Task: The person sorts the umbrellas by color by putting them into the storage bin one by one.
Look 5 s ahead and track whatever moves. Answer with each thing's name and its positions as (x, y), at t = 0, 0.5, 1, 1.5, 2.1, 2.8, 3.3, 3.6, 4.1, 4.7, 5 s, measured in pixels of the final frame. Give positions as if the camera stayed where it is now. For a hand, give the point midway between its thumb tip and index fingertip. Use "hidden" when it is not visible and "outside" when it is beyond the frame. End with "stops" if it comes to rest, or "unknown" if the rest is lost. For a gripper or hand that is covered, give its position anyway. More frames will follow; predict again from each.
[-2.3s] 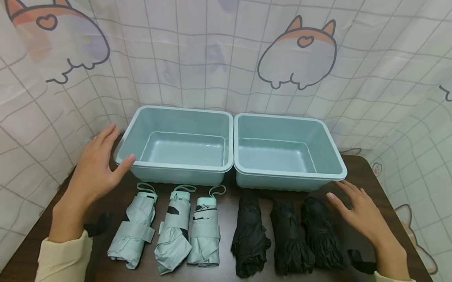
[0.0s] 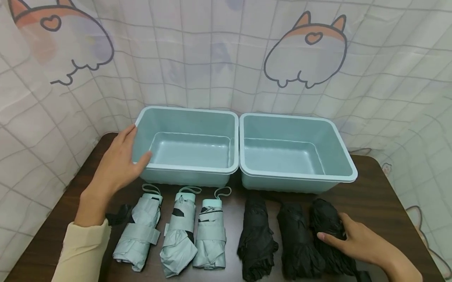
right hand: (326, 219) (322, 220) (315, 220) (315, 220) (315, 220) (316, 220) (318, 220) (321, 222) stops

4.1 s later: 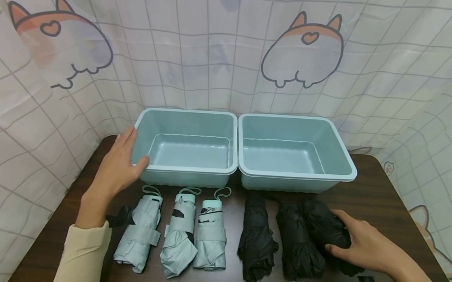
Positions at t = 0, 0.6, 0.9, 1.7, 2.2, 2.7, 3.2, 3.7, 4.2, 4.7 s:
black folded umbrella: (331, 234) (333, 233) (333, 233) (331, 227) (330, 225) (329, 219) (325, 216) (327, 209) (327, 205) (327, 202)
right hand: (323, 222) (323, 223) (322, 222) (324, 215) (325, 213) (323, 207) (317, 207) (320, 202) (319, 198) (319, 196)

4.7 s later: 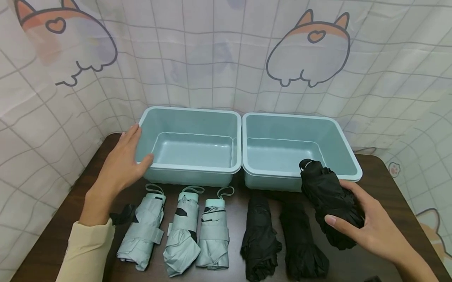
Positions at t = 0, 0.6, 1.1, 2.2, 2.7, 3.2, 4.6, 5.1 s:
black folded umbrella: (332, 203) (337, 196) (340, 189) (333, 166) (332, 154) (326, 147) (323, 134) (316, 132)
right hand: (324, 197) (331, 189) (335, 182) (329, 162) (326, 151) (323, 144) (317, 132) (310, 131)

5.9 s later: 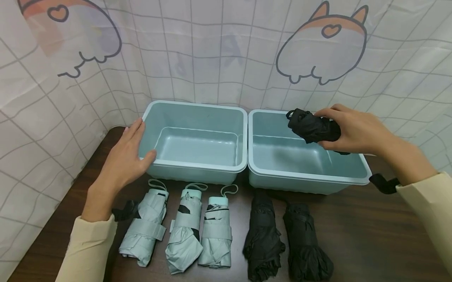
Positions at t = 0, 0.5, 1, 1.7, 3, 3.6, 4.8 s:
black folded umbrella: (318, 129) (316, 129) (306, 130) (288, 151) stops
right hand: (312, 132) (312, 131) (305, 133) (308, 132) (314, 150) (313, 173) (302, 202)

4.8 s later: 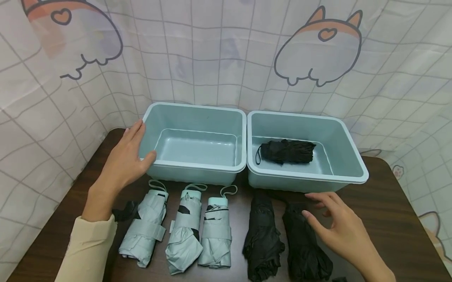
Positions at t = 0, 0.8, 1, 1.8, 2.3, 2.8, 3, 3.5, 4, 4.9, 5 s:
right hand: (300, 202) (294, 211) (295, 211) (297, 214) (298, 220) stops

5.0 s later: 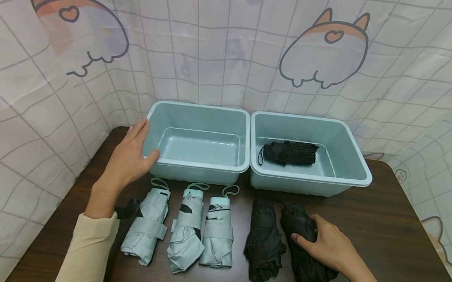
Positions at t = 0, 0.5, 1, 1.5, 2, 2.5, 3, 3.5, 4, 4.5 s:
black folded umbrella: (306, 243) (307, 241) (308, 239) (308, 238) (310, 237) (317, 236) (320, 235) (324, 234) (323, 231) (323, 222)
right hand: (297, 221) (298, 219) (299, 216) (298, 214) (299, 213) (307, 213) (309, 212) (312, 211) (311, 208) (312, 199)

